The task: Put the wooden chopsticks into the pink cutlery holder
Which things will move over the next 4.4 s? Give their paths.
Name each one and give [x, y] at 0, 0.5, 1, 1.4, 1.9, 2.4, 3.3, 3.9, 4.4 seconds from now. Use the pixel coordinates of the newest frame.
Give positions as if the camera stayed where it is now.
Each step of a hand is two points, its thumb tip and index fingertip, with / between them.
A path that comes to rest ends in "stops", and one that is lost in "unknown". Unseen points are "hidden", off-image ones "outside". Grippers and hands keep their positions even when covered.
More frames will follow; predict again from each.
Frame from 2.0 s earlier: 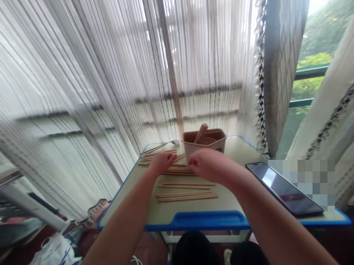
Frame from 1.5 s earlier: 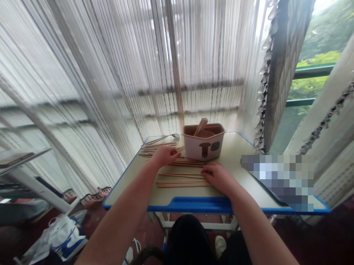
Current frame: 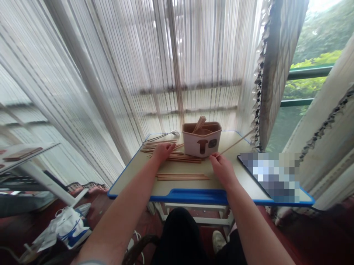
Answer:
wooden chopstick: [235, 144] [230, 159] [214, 117] [199, 113] [195, 127] hidden hidden hidden hidden
wooden chopstick: [181, 174] [181, 174] [181, 174] [181, 174] [181, 174] [181, 174] [182, 169] [185, 166] [191, 159]
left hand: [175, 145]/[170, 152] [174, 144]/[170, 152] [176, 144]/[173, 152] [181, 146]/[176, 153] [174, 141]/[170, 149] [156, 133]/[161, 140] [162, 135]/[164, 142] [166, 138]/[167, 145] [151, 134]/[158, 140]
right hand: [211, 156]/[209, 160] [211, 155]/[208, 158] [193, 115]/[194, 124] [192, 116]/[194, 121] [196, 119]/[197, 120] [189, 122]/[189, 120] [192, 169]/[192, 170] [197, 169]/[196, 170] [193, 160]/[191, 164]

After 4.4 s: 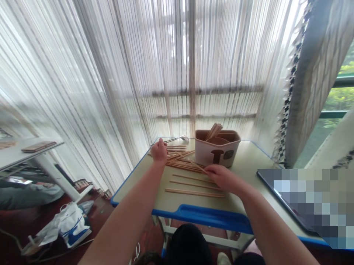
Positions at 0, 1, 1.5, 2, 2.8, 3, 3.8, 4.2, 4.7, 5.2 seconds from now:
wooden chopstick: [204, 169] [219, 112] [212, 133] [211, 131] hidden hidden hidden hidden hidden hidden
wooden chopstick: [195, 179] [195, 179] [195, 179] [195, 179] [200, 180] [197, 179] [235, 148] [203, 110] [218, 105] [222, 111]
left hand: [161, 138]/[167, 145] [186, 147]/[186, 143] [186, 147]/[185, 144] [184, 147]/[183, 145] [179, 146]/[178, 145] [180, 147]/[180, 147] [182, 150]/[181, 148] [187, 150]/[186, 146] [190, 151]/[190, 150] [186, 148]/[185, 149]
right hand: [207, 172]/[203, 175] [208, 115]/[207, 119] [211, 121]/[214, 123] [216, 121]/[214, 120] [206, 177]/[202, 175] [208, 179]/[205, 180] [226, 160]/[222, 169] [201, 118]/[201, 124] [207, 116]/[208, 121] [210, 115]/[214, 122]

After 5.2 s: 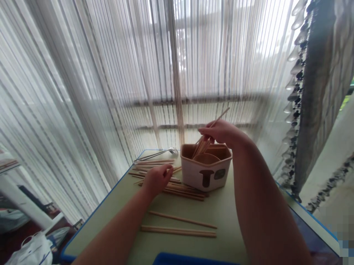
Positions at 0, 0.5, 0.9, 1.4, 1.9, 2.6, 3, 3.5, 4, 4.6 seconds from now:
wooden chopstick: [212, 127] [196, 149] [197, 150] [198, 151] [198, 151] hidden hidden hidden hidden hidden
wooden chopstick: [183, 219] [183, 219] [183, 219] [183, 219] [183, 219] [183, 219] [183, 219] [183, 219] [181, 224] [190, 211]
wooden chopstick: [179, 230] [179, 230] [179, 230] [179, 230] [179, 230] [179, 230] [179, 230] [179, 230] [179, 230] [188, 221]
wooden chopstick: [179, 233] [179, 233] [179, 233] [179, 233] [179, 233] [179, 233] [179, 233] [179, 233] [179, 233] [188, 223]
left hand: [172, 169]/[172, 169] [172, 169]/[172, 170] [173, 169]/[172, 172] [174, 172]/[172, 175] [173, 172]/[172, 175] [172, 171]/[170, 175] [171, 171]/[169, 176] [170, 174]/[170, 164] [171, 175]/[172, 170] [171, 174]/[172, 170]
right hand: [198, 130]/[203, 138] [199, 135]/[201, 139] [201, 141]/[198, 141] [205, 143]/[201, 143] [203, 143]/[200, 144] [201, 149]/[197, 142] [200, 144]/[198, 140] [191, 191]/[188, 186] [195, 239]/[190, 230] [206, 224]/[199, 217]

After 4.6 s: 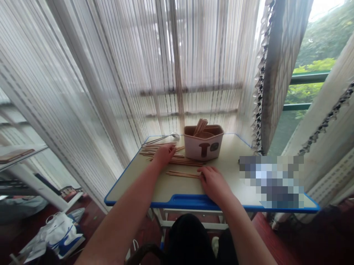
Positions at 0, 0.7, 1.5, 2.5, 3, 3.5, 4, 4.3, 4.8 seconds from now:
wooden chopstick: [191, 173] [203, 165] [208, 108] [206, 119] [197, 131] hidden hidden hidden hidden
wooden chopstick: [190, 175] [198, 171] stops
wooden chopstick: [190, 177] [198, 172] stops
left hand: [176, 149]/[176, 147] [175, 148]/[175, 147] [180, 151]/[181, 149] [180, 152]/[182, 152] [181, 152]/[182, 152] [182, 152]/[182, 152] [181, 151]/[181, 152] [178, 149]/[178, 144] [175, 149]/[175, 146]
right hand: [203, 175]/[198, 173] [212, 169]/[210, 168] [200, 110]/[197, 119] [198, 118]/[199, 124] [200, 122]/[200, 119] [195, 127]/[195, 127] [196, 126]/[194, 125] [199, 169]/[199, 166] [206, 170]/[206, 171]

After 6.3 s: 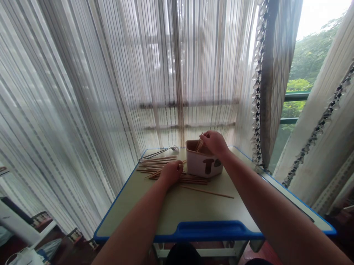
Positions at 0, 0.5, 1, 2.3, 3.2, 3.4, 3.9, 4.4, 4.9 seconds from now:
wooden chopstick: [207, 192] [207, 192] [207, 192] [212, 127] [200, 139] hidden hidden hidden hidden
bunch of wooden chopsticks: [187, 181] [187, 181] [187, 181] [187, 181] [187, 181] [187, 181] [187, 181] [176, 177] [178, 178]
left hand: [183, 165]/[183, 165] [181, 166]/[182, 165] [182, 166]/[182, 166] [180, 164]/[181, 164] [175, 164]/[177, 165] [174, 163]/[177, 164] [167, 163]/[167, 160] [167, 166]/[166, 166] [161, 161]/[160, 160]
right hand: [202, 134]/[203, 137] [202, 134]/[201, 134] [202, 135]/[203, 130] [209, 131]/[207, 124] [198, 143]/[198, 133] [198, 144]/[198, 134] [179, 174]/[175, 177] [184, 177]/[182, 179] [184, 177]/[183, 178]

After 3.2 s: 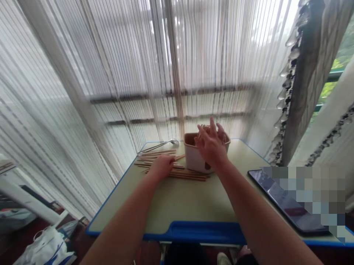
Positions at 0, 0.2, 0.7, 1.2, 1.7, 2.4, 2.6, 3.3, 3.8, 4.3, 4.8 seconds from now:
wooden chopstick: hidden hidden hidden [173, 171] [173, 173] [177, 179] [178, 179] [183, 181] [194, 188] [221, 127] [202, 139]
bunch of wooden chopsticks: [184, 174] [184, 174] [184, 174] [173, 175] [174, 177] [180, 185] [182, 187] [187, 192] stops
left hand: [173, 160]/[175, 162] [172, 160]/[175, 161] [164, 160]/[164, 156] [164, 163]/[163, 162] [157, 157]/[157, 156] [157, 157]/[157, 158] [157, 157]/[157, 158] [158, 158]/[158, 159] [159, 158]/[158, 160] [167, 159]/[166, 159] [168, 160]/[168, 160]
right hand: [198, 138]/[199, 126] [197, 140]/[198, 127] [175, 174]/[171, 176] [181, 176]/[180, 177] [182, 177]/[181, 177] [184, 181]/[185, 183] [185, 182]/[187, 183] [185, 184]/[188, 184] [184, 178]/[188, 179] [221, 131]/[216, 130] [205, 136]/[204, 136]

